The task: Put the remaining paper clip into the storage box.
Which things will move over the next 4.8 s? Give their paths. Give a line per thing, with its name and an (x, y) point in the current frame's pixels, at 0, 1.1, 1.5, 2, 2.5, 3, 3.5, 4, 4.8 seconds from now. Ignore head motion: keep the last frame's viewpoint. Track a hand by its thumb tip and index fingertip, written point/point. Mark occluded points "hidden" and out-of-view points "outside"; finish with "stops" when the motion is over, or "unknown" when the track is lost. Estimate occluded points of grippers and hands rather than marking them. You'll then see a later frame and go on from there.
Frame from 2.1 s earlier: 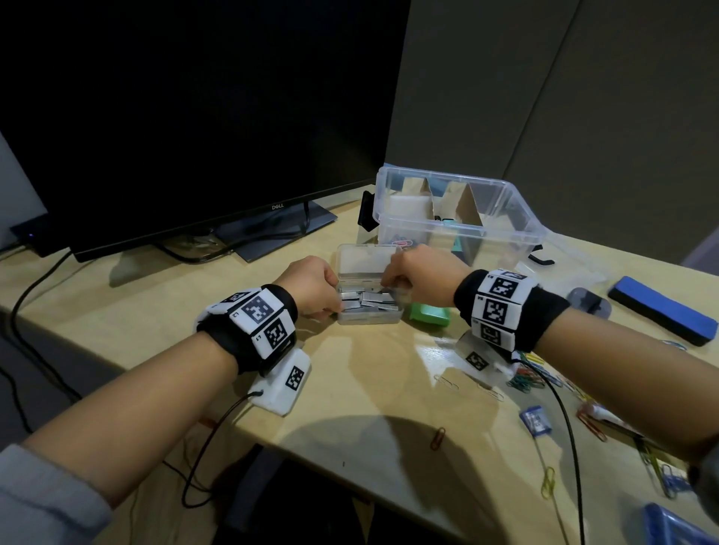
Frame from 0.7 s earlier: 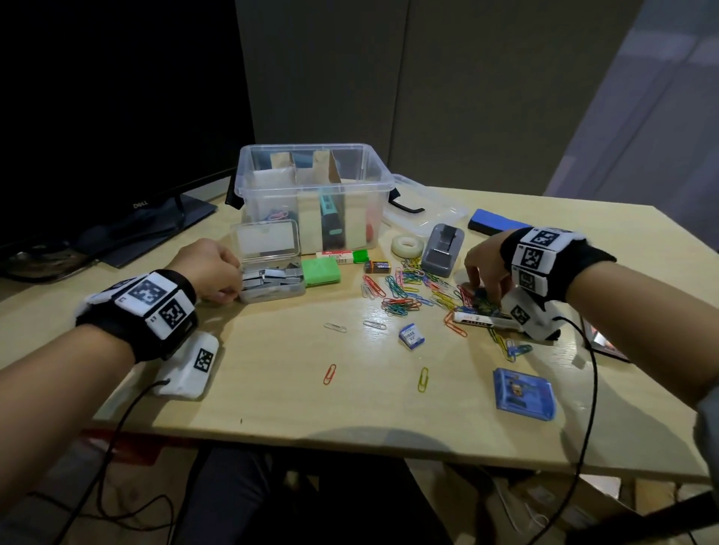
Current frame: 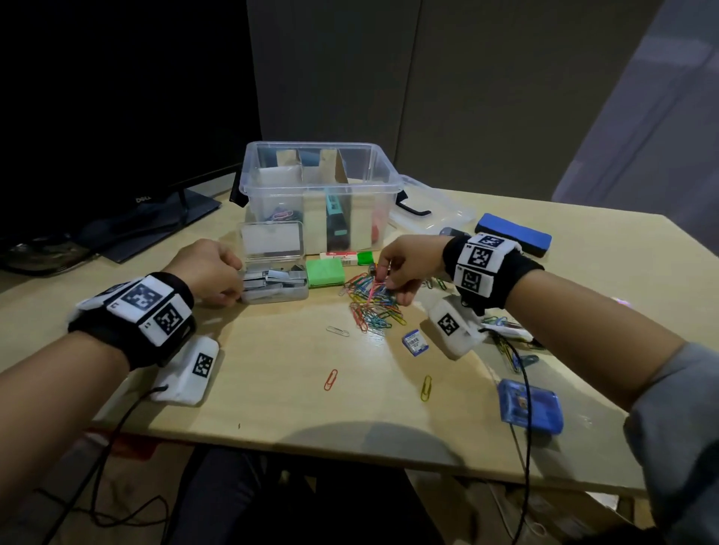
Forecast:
bunch of colored paper clips: (380, 294) (387, 279) (385, 286) (385, 286) (377, 287) (384, 281) (384, 280) (386, 281) (392, 260)
left hand: (235, 288)/(240, 274) (376, 275)/(375, 266) (384, 261)/(381, 257) (360, 239)/(360, 235) (269, 248)/(274, 247) (266, 241)/(280, 247) (289, 271)/(285, 271) (284, 253)/(282, 260) (394, 273)/(391, 251)
right hand: (395, 285)/(387, 281) (388, 265)/(389, 268) (391, 256)/(384, 261) (386, 240)/(381, 248) (379, 306)/(417, 283) (397, 292)/(405, 278) (398, 292)/(405, 280) (398, 288)/(405, 279) (399, 270)/(401, 260)

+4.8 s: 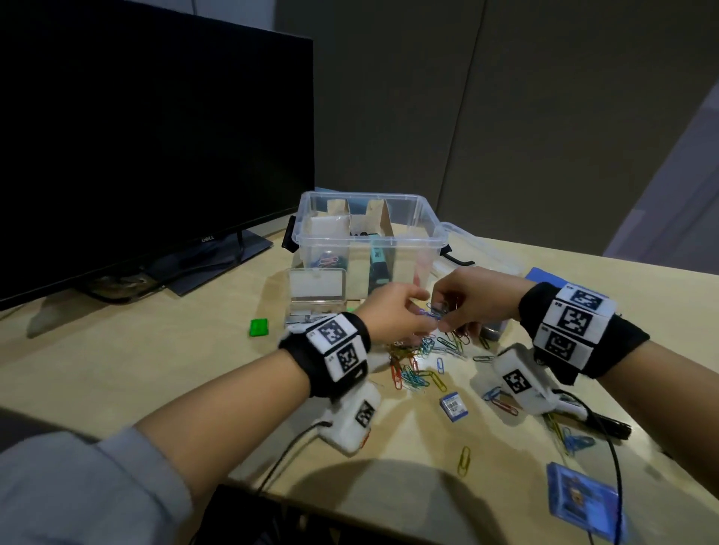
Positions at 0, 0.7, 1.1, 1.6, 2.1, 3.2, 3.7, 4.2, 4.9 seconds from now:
bunch of colored paper clips: (433, 315) (345, 218) (326, 221) (333, 260) hidden hidden hidden hidden hidden
bunch of colored paper clips: hidden hidden hidden (406, 340) (406, 340) (412, 338) (366, 231) (349, 244) (328, 258)
left hand: (434, 330)/(431, 305) (335, 211)/(335, 209) (317, 216)/(322, 208) (324, 218)/(325, 205) (330, 217)/(325, 199) (412, 337)/(411, 333) (365, 221)/(359, 215) (335, 225)/(334, 225) (426, 384)/(435, 340)
right hand: (439, 326)/(442, 317) (339, 221)/(343, 210) (335, 207)/(328, 207) (352, 207)/(337, 197) (416, 225)/(405, 229) (414, 233)/(402, 236) stops

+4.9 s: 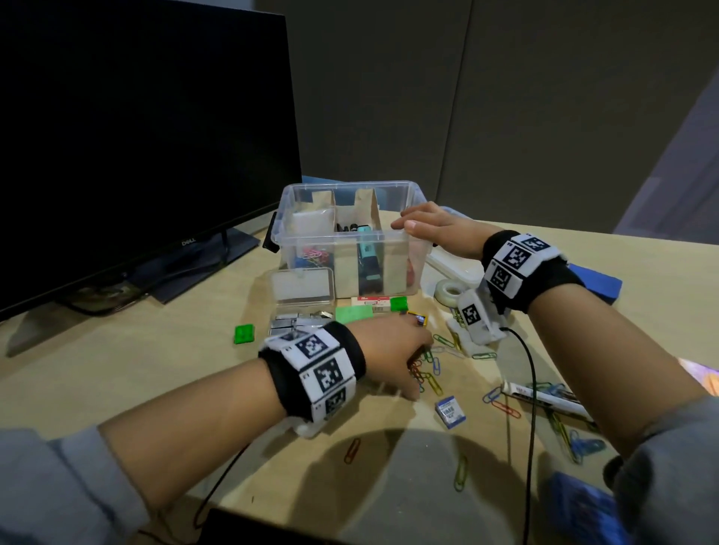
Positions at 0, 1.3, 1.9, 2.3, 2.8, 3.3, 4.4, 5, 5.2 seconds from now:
bunch of colored paper clips: (419, 369) (397, 296) hidden hidden hidden hidden hidden hidden hidden
left hand: (421, 390)/(431, 339) (394, 298)/(390, 292) (322, 224)/(316, 214) (336, 212)/(323, 202) (336, 216)/(316, 195) (333, 219)/(320, 232) (333, 218)/(322, 216) (334, 217)/(323, 219) (331, 213)/(323, 210)
right hand: (401, 224)/(389, 229) (402, 224)/(391, 228) (403, 224)/(390, 226) (402, 224)/(390, 226) (384, 235)/(397, 225) (391, 395)/(424, 361) (418, 363)/(399, 340) (405, 355)/(394, 356) (403, 349)/(395, 356)

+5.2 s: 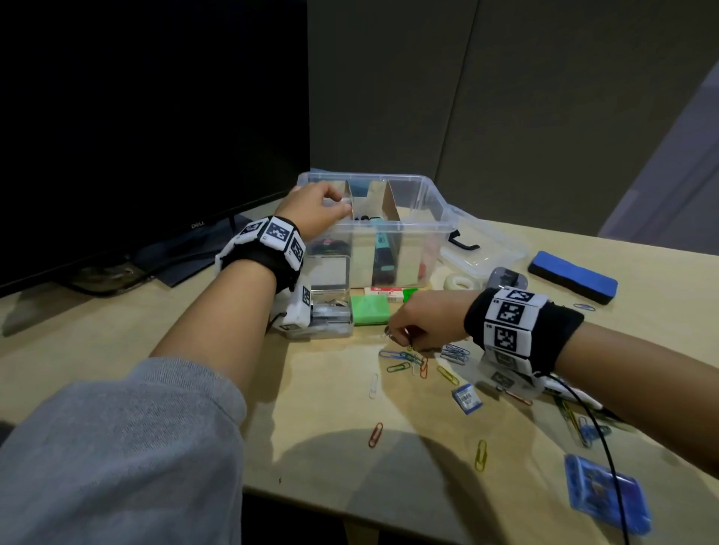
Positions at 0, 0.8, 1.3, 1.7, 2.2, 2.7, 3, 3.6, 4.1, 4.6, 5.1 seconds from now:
left hand: (351, 201)/(341, 198) (319, 203)/(325, 180) (318, 208)/(326, 180) (318, 208)/(326, 182) (313, 211)/(325, 184) (315, 209)/(328, 187) (312, 210)/(331, 192) (310, 207)/(331, 195) (312, 208)/(334, 196) (312, 212)/(324, 181) (310, 212)/(324, 181)
right hand: (418, 338)/(411, 344) (349, 177)/(349, 176) (393, 197)/(382, 202) (434, 308)/(416, 317) (420, 333)/(399, 335) (397, 373)/(398, 361) (436, 384)/(415, 330) (422, 349)/(417, 344) (413, 278)/(410, 277) (338, 199)/(331, 203) (352, 212)/(345, 214)

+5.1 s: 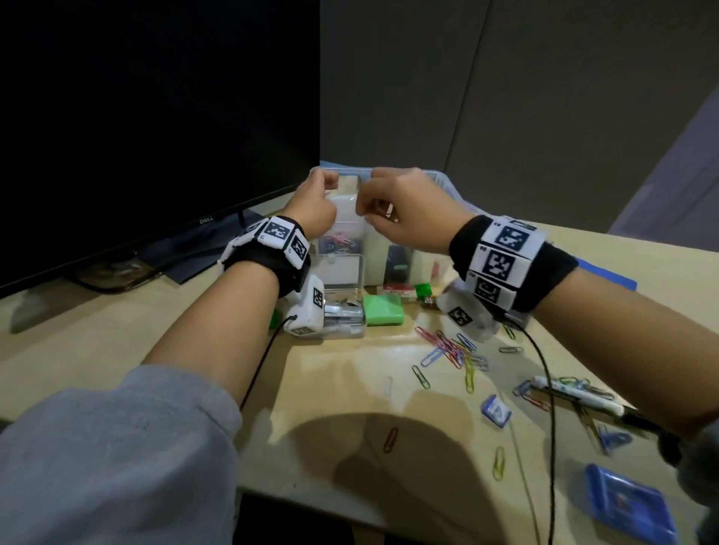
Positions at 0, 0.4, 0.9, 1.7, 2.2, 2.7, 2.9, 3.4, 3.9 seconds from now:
red paper clip: (391, 439) (401, 408) (411, 372) hidden hidden hidden hidden hidden hidden
yellow paper clip: (499, 463) (499, 463) (499, 463) (499, 463) (460, 413) (471, 382) stops
white paper clip: (388, 389) (387, 387) (386, 385) (405, 377) (417, 372) (417, 372) hidden hidden hidden
bunch of colored paper clips: (452, 348) (452, 348) (452, 348) (443, 364) (439, 357) (434, 352) (425, 345) (428, 339) (432, 271)
left hand: (323, 209)/(337, 177) (328, 206)/(336, 179) (322, 206)/(337, 183) (327, 204)/(339, 185) (330, 202)/(340, 184) (329, 203)/(342, 185) (327, 203)/(343, 187) (325, 202)/(341, 188) (325, 204)/(345, 194)
right hand: (369, 212)/(361, 214) (419, 480)/(364, 447) (447, 427)/(401, 390) (445, 421)/(410, 336) (457, 421)/(431, 325) (423, 351)/(464, 335) (408, 375)/(429, 317) (435, 338)/(435, 333) (443, 270)/(445, 270)

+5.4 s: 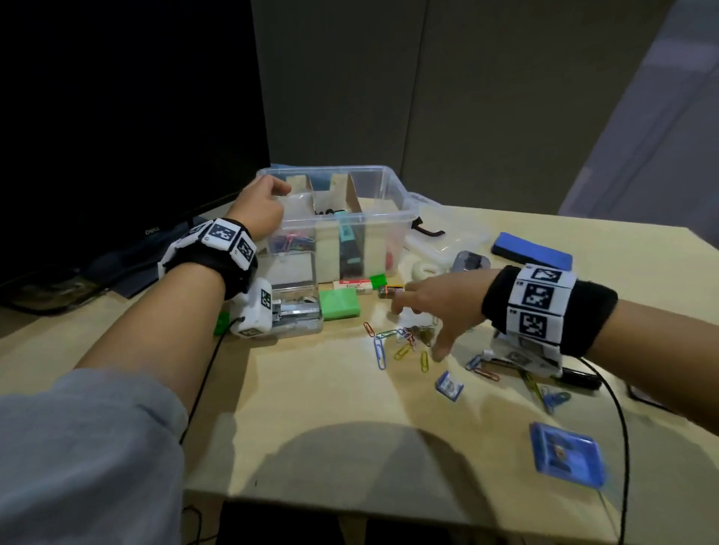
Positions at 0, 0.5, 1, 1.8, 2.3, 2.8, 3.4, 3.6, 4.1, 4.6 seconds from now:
bunch of colored paper clips: (399, 340) (394, 339) (397, 336) (411, 333) (394, 333) (394, 325) (334, 202) (301, 185) (295, 241) (295, 241)
right hand: (439, 360)/(397, 312) (415, 365)/(355, 327) (389, 338)/(378, 335) (406, 364)/(405, 321) (406, 332)/(390, 325) (404, 318)/(398, 321) (339, 211)/(340, 207) (312, 187)/(305, 183) (305, 187)/(303, 184) (478, 280)/(444, 251)

